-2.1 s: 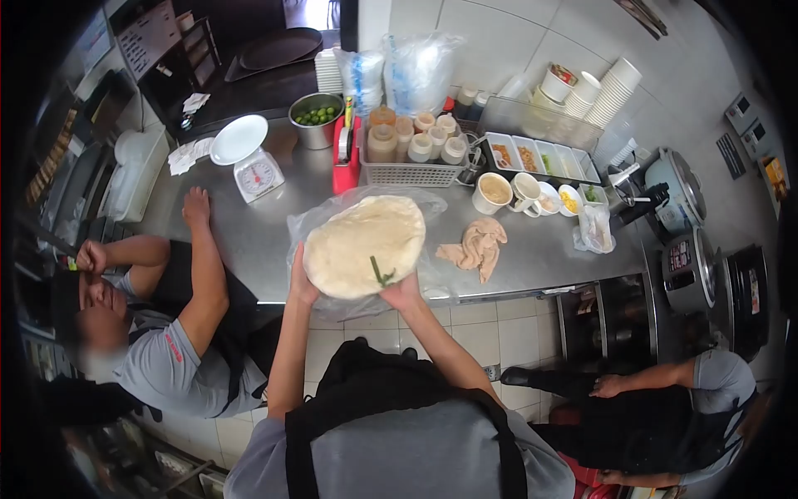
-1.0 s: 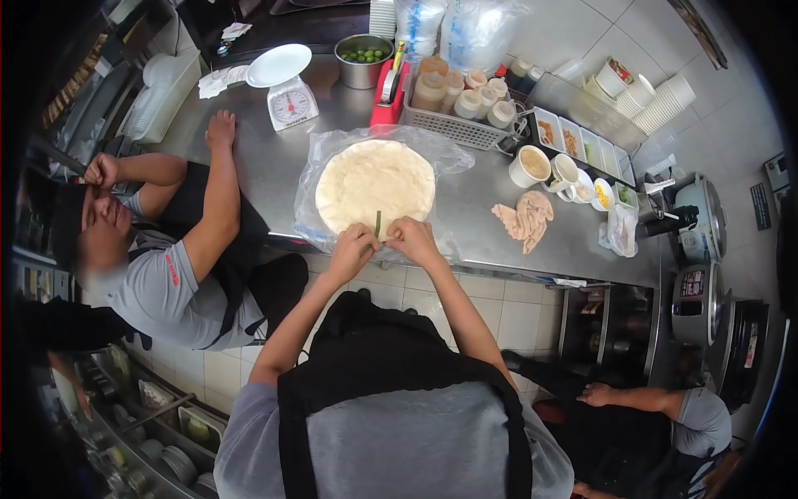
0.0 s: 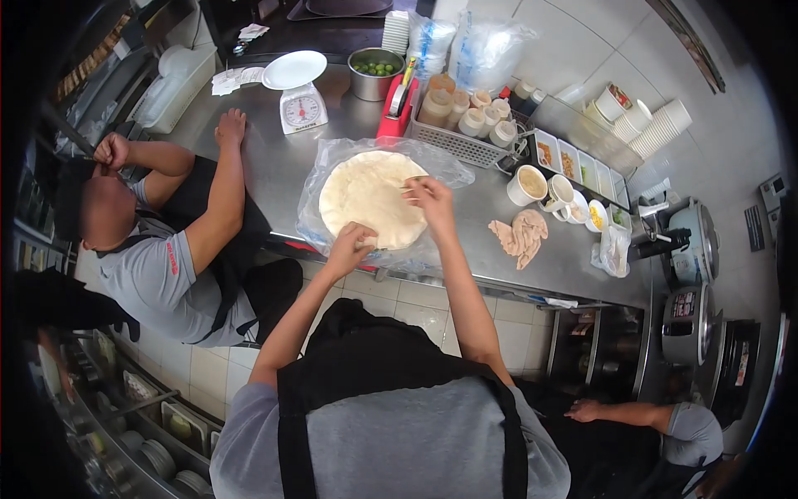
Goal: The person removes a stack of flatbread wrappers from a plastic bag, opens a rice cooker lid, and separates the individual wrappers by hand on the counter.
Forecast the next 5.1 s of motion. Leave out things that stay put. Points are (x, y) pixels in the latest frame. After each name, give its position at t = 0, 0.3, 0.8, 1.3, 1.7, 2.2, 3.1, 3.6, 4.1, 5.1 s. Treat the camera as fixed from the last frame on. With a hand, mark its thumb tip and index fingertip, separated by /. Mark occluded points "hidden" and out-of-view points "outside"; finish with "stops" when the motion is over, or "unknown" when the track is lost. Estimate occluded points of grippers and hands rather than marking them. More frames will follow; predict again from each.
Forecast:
green leaf strip: (410, 191) (371, 242) (276, 396) (229, 455) (163, 469) (102, 385) hidden hidden hidden hidden
left hand: (371, 248)/(374, 237) (362, 252)/(366, 244) (275, 398)/(275, 391) (232, 461)/(225, 455) (161, 471)/(161, 468) (103, 387)/(105, 384) (94, 271)/(97, 270) (108, 265)/(109, 270) (120, 315)/(122, 322) (201, 410)/(200, 406)
right hand: (412, 184)/(409, 185) (383, 236)/(380, 233) (276, 391)/(273, 388) (231, 453)/(230, 451) (167, 469)/(168, 468) (101, 387)/(101, 383) (81, 307)/(82, 303) (83, 285)/(86, 284) (74, 293)/(73, 292) (210, 431)/(214, 428)

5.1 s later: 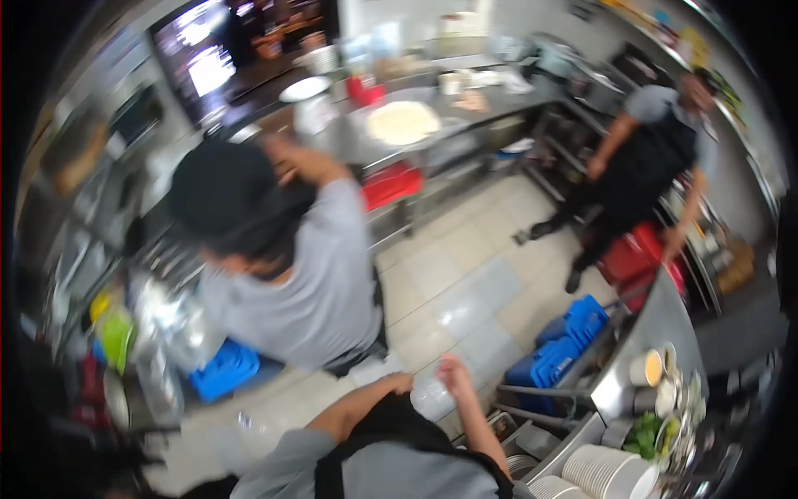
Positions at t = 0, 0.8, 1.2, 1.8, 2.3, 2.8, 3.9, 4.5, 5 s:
steel rice cooker lid with white handle: (557, 45) (557, 45) (557, 45) (557, 45) (557, 45) (557, 45) (561, 43) (558, 47) (573, 27)
left hand: (412, 391)/(407, 392) (418, 148)/(417, 155) (452, 150)/(456, 153) (544, 38)/(559, 43) (550, 24)/(573, 30) (570, 33)/(574, 31) (567, 61)/(567, 63) (561, 68)/(553, 67) (562, 63)/(559, 64)
right hand: (446, 366)/(445, 358) (505, 361)/(510, 360) (535, 323)/(535, 329) (477, 100)/(477, 97) (575, 139)/(576, 140) (570, 69)/(567, 68) (566, 36)/(564, 35) (564, 40)/(562, 38) (581, 26)/(581, 27)

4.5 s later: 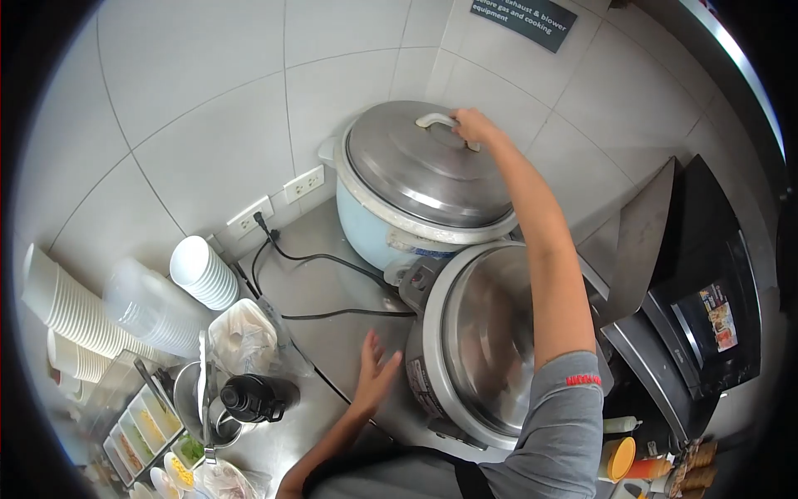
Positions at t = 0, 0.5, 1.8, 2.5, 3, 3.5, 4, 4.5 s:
steel rice cooker lid with white handle: (430, 160) (493, 75) (429, 161) (408, 157) stops
left hand: (395, 356)/(371, 332) (358, 438)/(356, 410) (348, 455)/(347, 430) outside/(338, 475) outside outside outside unknown
right hand: (456, 128)/(451, 119) (535, 70)/(533, 70) (451, 129)/(452, 120) (362, 213)/(364, 210) (215, 178)/(226, 181) unknown

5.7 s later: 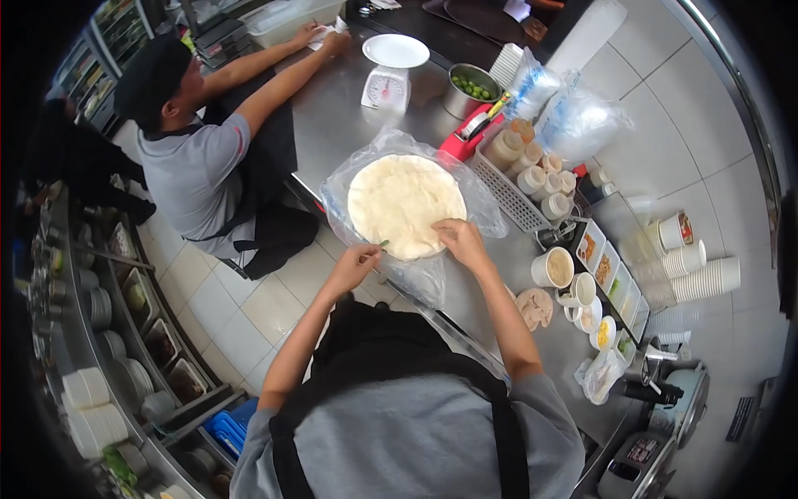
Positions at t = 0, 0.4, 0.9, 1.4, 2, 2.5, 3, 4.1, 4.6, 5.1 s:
stack of round flatbread wrappers: (405, 206) (407, 199) (418, 203) (426, 214) (434, 215) (439, 218) (438, 218) (443, 218) (437, 220) (439, 225)
left hand: (381, 261)/(383, 254) (368, 282)/(376, 274) (402, 241)/(404, 223) (393, 240)/(400, 231) (404, 252)/(404, 214) (404, 249)/(410, 220) (401, 246)/(406, 220) (395, 227)/(402, 208) (393, 216)/(401, 205) (403, 217)/(405, 191)
right hand: (436, 238)/(434, 227) (394, 248)/(395, 237) (420, 253)/(423, 245) (444, 273)/(445, 260) (419, 266)/(428, 247) (414, 250)/(417, 240) (420, 238)/(427, 236) (423, 238)/(426, 231) (432, 227)/(436, 230) (400, 203)/(420, 209)

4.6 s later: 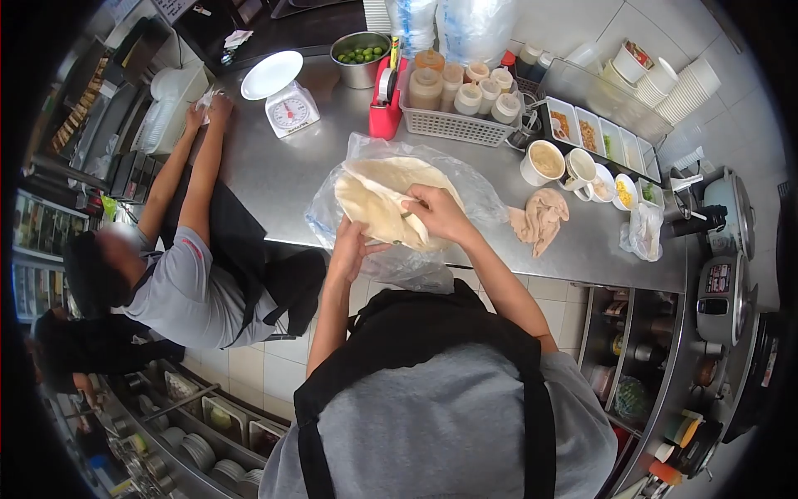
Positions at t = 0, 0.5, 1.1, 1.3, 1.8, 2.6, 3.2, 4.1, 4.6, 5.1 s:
single thin flatbread wrapper: (399, 190) (402, 196) (409, 194) (436, 177) (532, 152) (409, 201) (406, 208) (404, 207) (404, 203) hidden
peach cleaning cloth: (540, 220) (540, 220) (540, 220) (540, 220) (540, 220) (540, 220) (540, 220) (537, 230) (607, 254) (607, 254)
left hand: (365, 220)/(366, 204) (375, 214)/(361, 189) (390, 194)/(376, 171) (391, 194)/(376, 170) unknown
right hand: (404, 207)/(409, 206) (361, 207)/(384, 197) (410, 180)/(415, 177) (456, 158)/(459, 157) (588, 150)/(587, 146) (469, 212)/(475, 198) (473, 213)/(476, 201) (536, 247)/(537, 224) (532, 212)/(542, 193) (397, 263)/(395, 242)

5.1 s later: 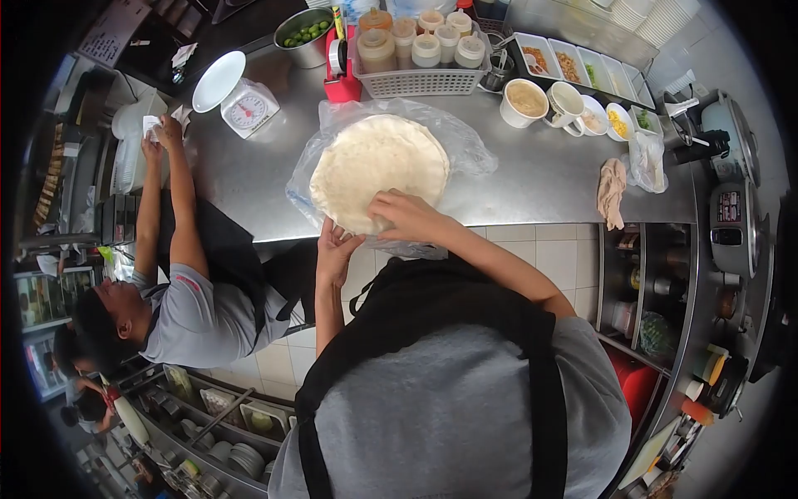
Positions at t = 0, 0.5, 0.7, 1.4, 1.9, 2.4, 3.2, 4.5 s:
left hand: (364, 238)/(343, 206) (372, 234)/(347, 205) (371, 235)/(347, 205) (383, 225)/(342, 201) (365, 227)/(333, 199) (368, 223)/(311, 202) (368, 222)/(312, 207) (353, 216)/(332, 193)
right hand: (383, 239)/(377, 218) (389, 232)/(380, 218) (389, 226)/(389, 219) (392, 218)/(393, 213) (373, 218)/(374, 212) (374, 218)/(376, 210) (374, 217)/(376, 209) (368, 204)/(366, 203)

